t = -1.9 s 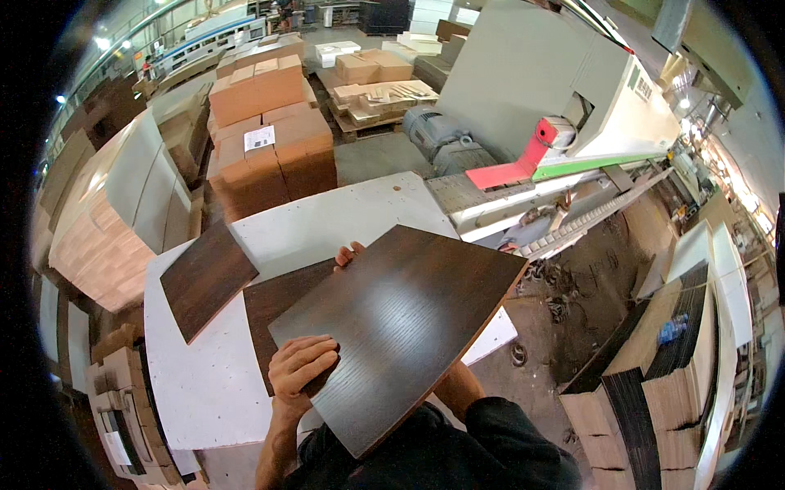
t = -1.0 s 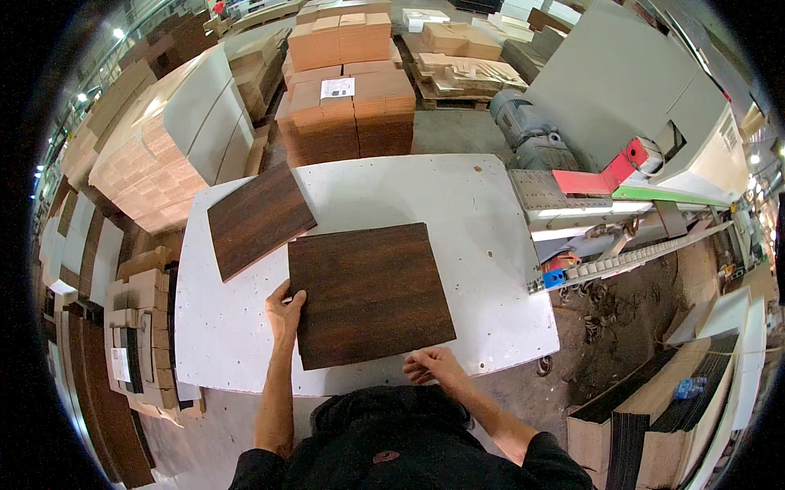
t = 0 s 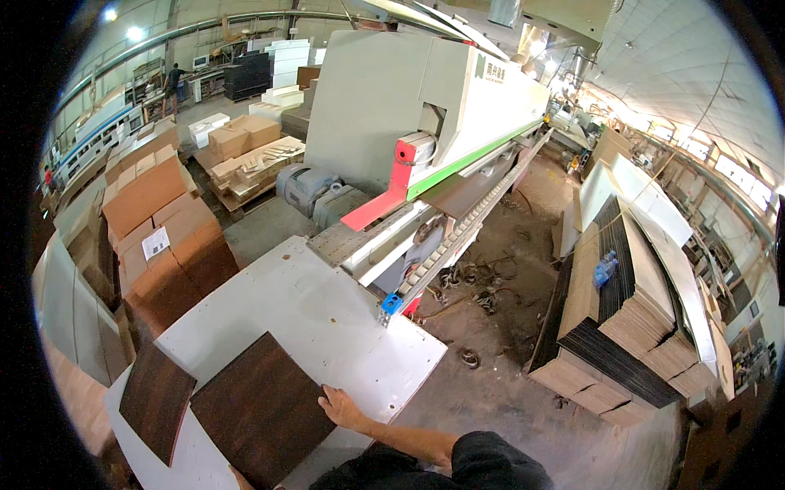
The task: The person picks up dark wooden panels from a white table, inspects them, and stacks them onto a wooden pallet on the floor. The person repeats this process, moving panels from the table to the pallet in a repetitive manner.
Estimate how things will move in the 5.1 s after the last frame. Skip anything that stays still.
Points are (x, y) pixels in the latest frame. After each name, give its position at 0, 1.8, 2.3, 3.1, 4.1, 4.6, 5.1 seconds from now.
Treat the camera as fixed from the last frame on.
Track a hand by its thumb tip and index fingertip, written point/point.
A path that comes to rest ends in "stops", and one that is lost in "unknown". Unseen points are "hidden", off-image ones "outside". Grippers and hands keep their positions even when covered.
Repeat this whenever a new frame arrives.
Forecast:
dark wooden panel: (263, 410) (250, 386) (250, 386) hidden hidden hidden hidden
dark wooden panel: (456, 195) (456, 195) (323, 343) (251, 418) hidden hidden hidden
stack of dark wooden panels: hidden hidden hidden (266, 420) outside (217, 480) (230, 459)
left hand: (284, 488)/(236, 460) (257, 434)/(250, 426) (262, 389)/(242, 401) (241, 455)/(229, 454) outside outside outside
right hand: (319, 399)/(324, 385) (361, 301)/(361, 305) (303, 447)/(307, 452) (311, 412)/(320, 389) (253, 459)/(240, 438) (248, 402)/(223, 388) (262, 391)/(242, 373)

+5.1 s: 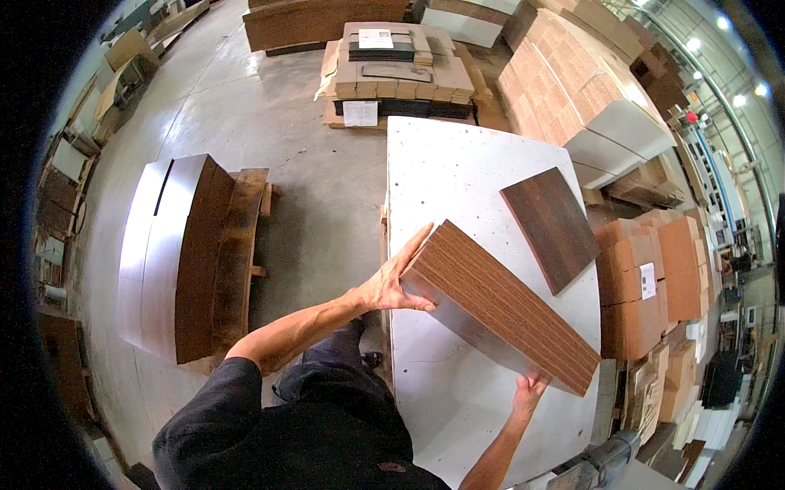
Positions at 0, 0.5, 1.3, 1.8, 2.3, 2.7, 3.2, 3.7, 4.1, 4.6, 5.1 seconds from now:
stack of dark wooden panels: (500, 309) (502, 310) (306, 348) (211, 364) (175, 396) (168, 447) (133, 435) (114, 382) (123, 354) (129, 337) (130, 324)
left hand: (433, 313)/(431, 233) (444, 316)/(441, 248) (261, 366)/(261, 354) (179, 392)/(188, 390) (160, 429)/(172, 429) (158, 470)/(168, 471) (126, 452)/(133, 452) (109, 398)/(116, 401) (122, 375)/(128, 379) (127, 363)/(135, 367) (124, 346)/(137, 352)
right hand: (519, 373)/(542, 360) (539, 369)/(551, 362) (346, 323)/(373, 309) (207, 324)/(229, 307) (152, 360)/(165, 351) (148, 417)/(159, 409) (123, 408)/(133, 402) (107, 355)/(119, 355) (116, 328)/(127, 324) (127, 342)/(134, 336) (137, 356)/(147, 356)

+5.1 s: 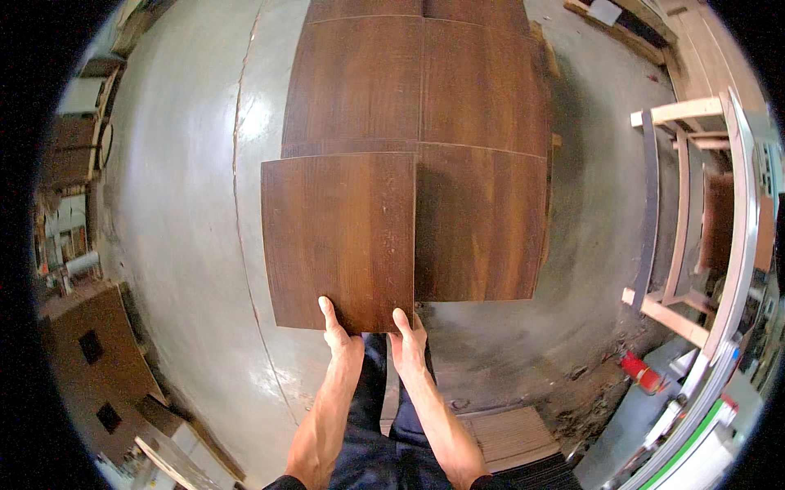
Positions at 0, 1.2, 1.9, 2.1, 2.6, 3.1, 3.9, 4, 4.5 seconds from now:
stack of dark wooden panels: (341, 240) (345, 222) (344, 218) (343, 222) (343, 221) (340, 220) (345, 227) stops
left hand: (323, 301)/(338, 298) (325, 281)/(340, 276) (336, 291)/(346, 292) (279, 301)/(277, 295) (290, 204)/(290, 210) (292, 201)/(293, 208) (258, 293)/(252, 294) (280, 348)/(271, 347) (457, 389)/(447, 384)
right hand: (399, 312)/(402, 302) (404, 299)/(405, 292) (402, 301)/(397, 301) (414, 316)/(426, 311) (400, 245)/(423, 229) (405, 244)/(428, 233) (483, 370)/(482, 363) (479, 401)/(476, 408) (537, 428)/(531, 428)

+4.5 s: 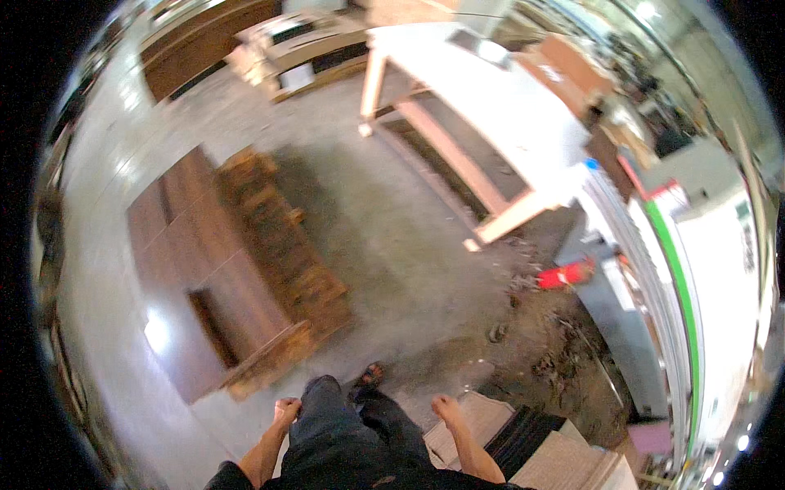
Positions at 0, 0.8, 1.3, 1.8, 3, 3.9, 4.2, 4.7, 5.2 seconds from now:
dark wooden panel: hidden (623, 153) (617, 143) (579, 77) (508, 70) (500, 98) (507, 98) (519, 100) (515, 107)
left hand: (299, 402)/(299, 403) (382, 195)/(383, 201) (468, 113)/(462, 119) (545, 74)/(542, 82) (495, 63)/(486, 60) (496, 86)/(491, 85) (502, 87)/(499, 86) (495, 83)/(491, 82) (487, 83)/(486, 84)
right hand: (432, 400)/(432, 403) (565, 177)/(558, 177) (585, 151)/(584, 151) (538, 105)/(534, 107) (529, 118)/(523, 126) (537, 131)/(543, 138) stops

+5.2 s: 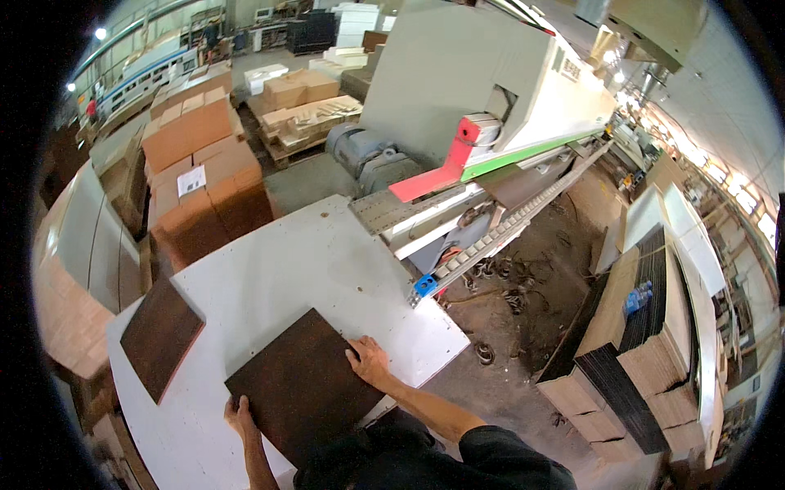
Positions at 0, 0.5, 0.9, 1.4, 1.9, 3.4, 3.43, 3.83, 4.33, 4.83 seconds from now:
dark wooden panel: (515, 184) (515, 184) (515, 184) (515, 184) (418, 212) (231, 401) (231, 387) (289, 390) (298, 387) (296, 389)
left hand: (243, 398)/(239, 392) (246, 401)/(233, 399) (268, 399)/(258, 393) (281, 393)/(279, 388) (285, 409)/(283, 405) (232, 393)/(213, 386) (231, 390)/(211, 384) (253, 397)/(245, 396) (313, 450)/(275, 435) (317, 461)/(284, 446)
right hand: (349, 350)/(350, 339) (341, 352)/(343, 340) (350, 351)/(349, 341) (435, 243)/(436, 236) (451, 211)/(467, 204) (356, 282)/(354, 269) (355, 286)/(353, 273) (344, 341)/(349, 330) (382, 399)/(359, 359) (384, 398)/(363, 365)

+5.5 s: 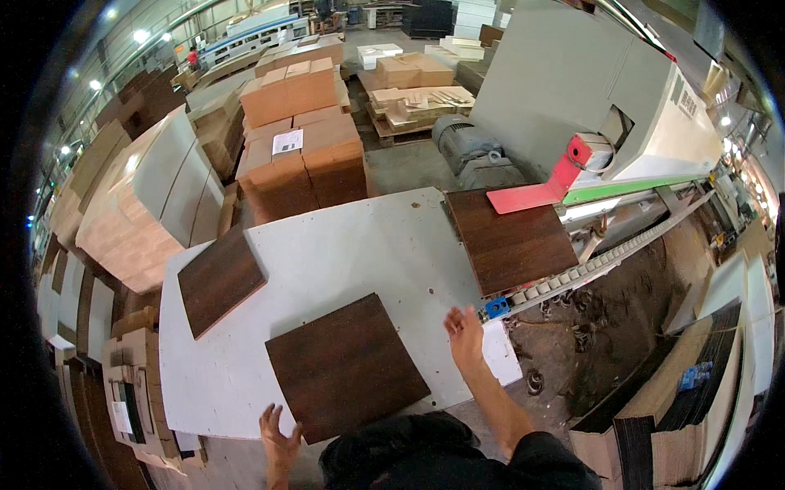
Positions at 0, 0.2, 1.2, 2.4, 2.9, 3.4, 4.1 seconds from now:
dark wooden panel: (509, 239) (506, 237) (349, 284) (353, 304) (341, 318) (330, 366) (336, 371)
left hand: (302, 428)/(282, 408) (316, 398)/(302, 381) (284, 338)/(281, 328) (230, 326)/(252, 336) (234, 329)/(253, 328) (263, 336)/(259, 335) (295, 377)/(281, 370)
right hand: (470, 309)/(460, 308) (487, 278)/(476, 276) (472, 276)/(451, 268) (449, 274)/(435, 265) (451, 296)/(437, 292) (429, 375)/(431, 367) (418, 376)/(421, 362)

